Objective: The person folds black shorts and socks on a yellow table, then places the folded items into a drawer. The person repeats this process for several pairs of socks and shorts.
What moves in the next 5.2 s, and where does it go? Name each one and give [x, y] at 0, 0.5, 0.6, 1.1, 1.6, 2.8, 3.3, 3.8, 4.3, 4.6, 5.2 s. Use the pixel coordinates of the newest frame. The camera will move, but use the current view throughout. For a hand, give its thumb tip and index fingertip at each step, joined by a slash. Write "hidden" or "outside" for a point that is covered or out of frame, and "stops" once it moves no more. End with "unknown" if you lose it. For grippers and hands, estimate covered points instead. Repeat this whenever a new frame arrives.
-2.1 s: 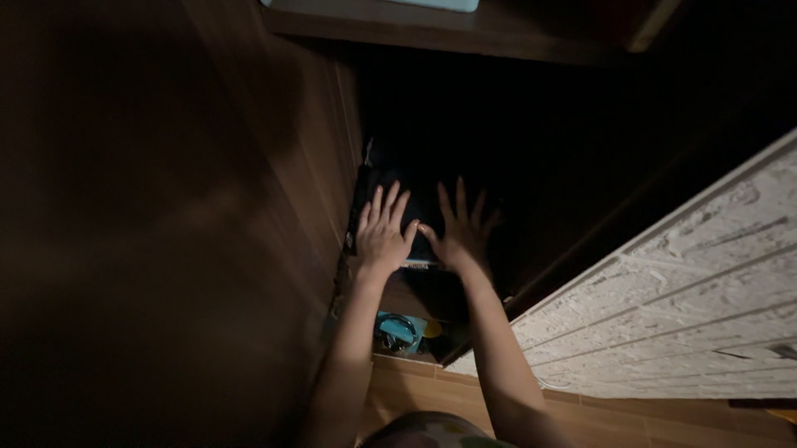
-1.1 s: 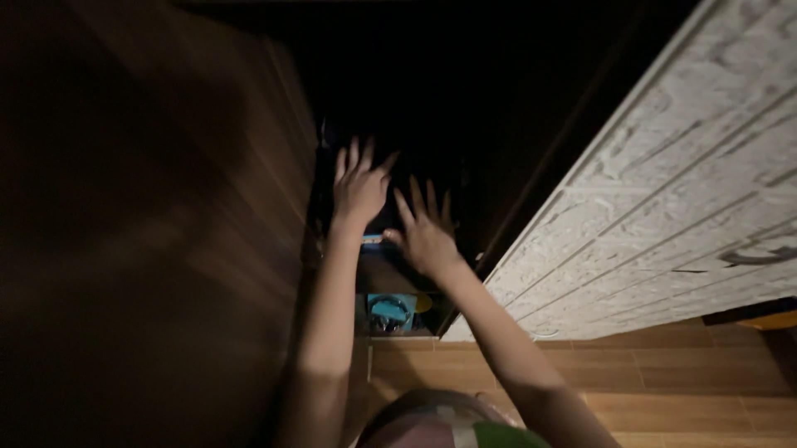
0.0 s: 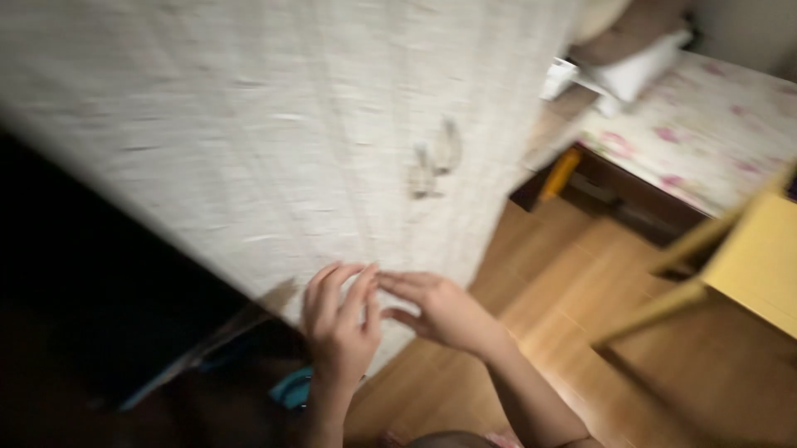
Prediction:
left hand: [369, 287]/[370, 268] [581, 315]/[571, 274] [617, 324]/[614, 286] [740, 298]/[735, 282] outside [794, 232]/[783, 235] [759, 223]/[748, 221] [757, 219]/[744, 218] [760, 211]/[754, 215] [790, 203]/[785, 206] [778, 198]/[770, 201]
right hand: [385, 319]/[375, 281] [721, 299]/[732, 269] [775, 311]/[791, 282] outside outside [789, 199]/outside outside/[795, 201] outside outside outside outside

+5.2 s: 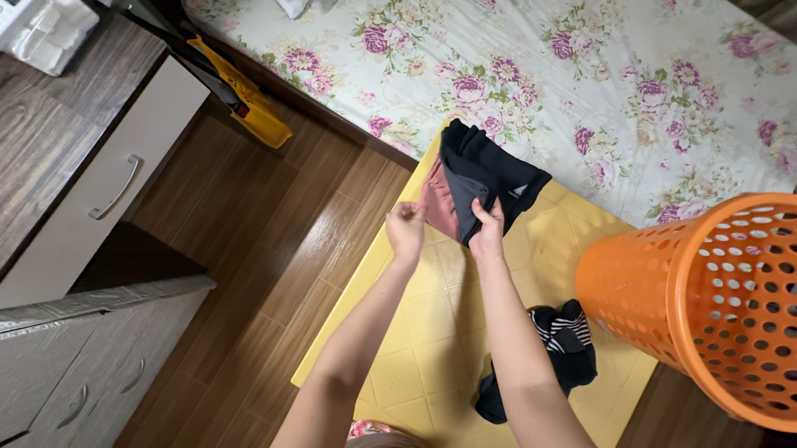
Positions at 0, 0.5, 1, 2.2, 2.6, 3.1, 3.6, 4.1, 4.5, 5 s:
stack of folded black shorts: [486, 180] [492, 177] [477, 187] [465, 205] [446, 229] [347, 283] outside outside outside outside
left hand: [423, 206]/[418, 208] [467, 216]/[463, 213] [391, 185]/[405, 194] [443, 190]/[437, 184] [412, 225]/[409, 206] [302, 294]/[311, 260] outside outside outside outside
right hand: [474, 199]/[479, 183] [490, 202]/[489, 186] [430, 217]/[440, 193] [496, 199]/[504, 197] [487, 221]/[496, 203] [391, 252]/[399, 220] [139, 411]/[149, 368] outside outside outside

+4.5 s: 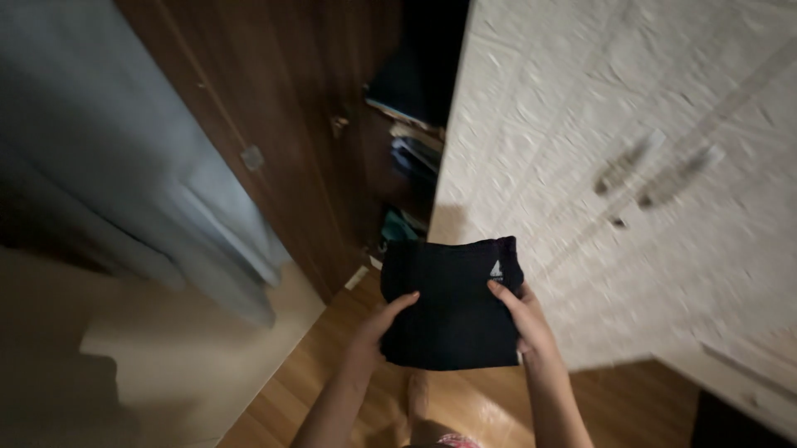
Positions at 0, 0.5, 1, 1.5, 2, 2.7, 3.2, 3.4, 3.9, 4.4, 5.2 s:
stack of folded black shorts: [450, 304] [396, 215] [380, 115] [418, 80] [409, 69] [409, 69] [409, 69] [409, 69] hidden hidden hidden
left hand: [416, 295]/[422, 297] [363, 199]/[358, 211] [355, 100]/[360, 104] [406, 52]/[389, 56] [422, 54]/[427, 36] [423, 58]/[430, 41] [400, 101]/[408, 100] [439, 153]/[445, 153] [619, 380]/[645, 361] outside outside
right hand: [492, 283]/[491, 271] [431, 189]/[432, 184] [410, 103]/[427, 104] [453, 72]/[487, 78] [434, 62]/[446, 45] [425, 66]/[441, 51] [399, 149]/[406, 137] [444, 184]/[457, 169] [600, 405]/[630, 391] outside outside

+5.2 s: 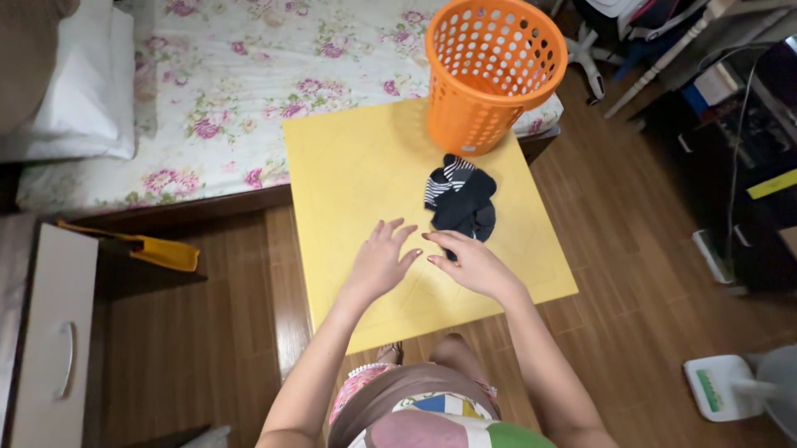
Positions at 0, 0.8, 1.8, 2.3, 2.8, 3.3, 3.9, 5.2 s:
plain black ankle sock: [462, 202] [459, 206] [394, 238] [394, 238] [394, 238] [394, 238] [394, 238] [408, 249]
plain black ankle sock: hidden hidden [450, 208] [451, 226] [447, 212] [403, 222] [400, 232] [410, 240]
left hand: [419, 252]/[413, 225] [454, 240]/[447, 207] [380, 199]/[396, 168] [419, 262]/[410, 239] [393, 235]/[388, 227] [381, 238]/[385, 241] [392, 262]/[378, 256] [407, 285]/[404, 275]
right hand: [429, 258]/[426, 234] [480, 190]/[474, 165] [441, 239]/[444, 221] [460, 209]/[436, 188] [445, 191]/[451, 177] [412, 238]/[414, 229] [421, 249]/[416, 230] [421, 225]/[432, 221]

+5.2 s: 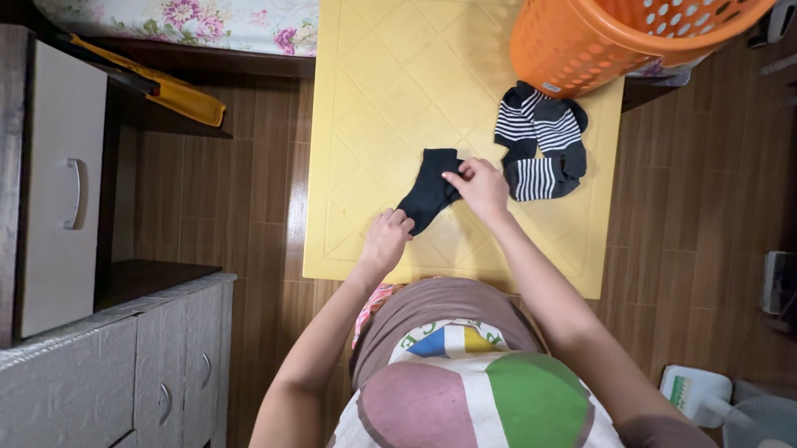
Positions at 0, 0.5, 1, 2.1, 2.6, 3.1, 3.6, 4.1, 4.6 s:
plain black ankle sock: [430, 192] [436, 194] [435, 182] [433, 183] [434, 184] [433, 176] [432, 173] [434, 170] [428, 166]
plain black ankle sock: [431, 189] [438, 193] [435, 182] [434, 183] [435, 184] [433, 176] [432, 173] [435, 169] [428, 166]
left hand: [411, 239]/[411, 228] [411, 240]/[415, 233] [428, 245]/[438, 224] [427, 215]/[422, 208] [425, 209]/[422, 206] [438, 226]/[434, 205] [430, 219]/[429, 196] [425, 200]/[430, 191] [428, 199]/[425, 183]
right hand: [450, 176]/[465, 175] [458, 181]/[467, 171] [451, 168]/[446, 145] [451, 214]/[445, 210] [448, 227]/[445, 211] [452, 210]/[444, 203] [446, 199]/[441, 192] [450, 216]/[444, 193] [442, 183]/[434, 175]

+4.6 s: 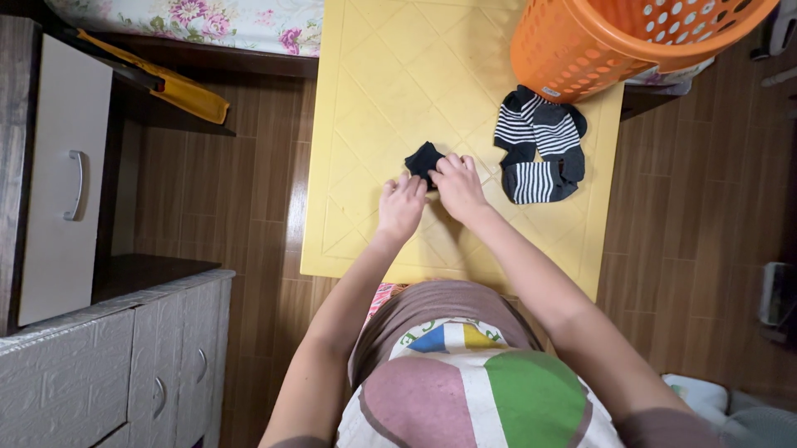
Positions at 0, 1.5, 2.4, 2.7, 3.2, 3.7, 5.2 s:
plain black ankle sock: [426, 165] [444, 174] [431, 170] [437, 176] [438, 172] [426, 198] [411, 189]
plain black ankle sock: [426, 164] [444, 174] [431, 170] [437, 176] [438, 172] [426, 198] [411, 189]
left hand: [425, 198]/[422, 182] [411, 182]/[415, 174] [424, 185]/[417, 181] [432, 190]/[428, 188] [407, 184]/[411, 181] [403, 169]/[407, 171] [420, 199]/[404, 177]
right hand: [439, 182]/[431, 174] [465, 177]/[453, 170] [429, 193]/[441, 168] [425, 202]/[436, 179] [451, 177]/[449, 168] [438, 196]/[423, 186] [428, 196]/[422, 187]

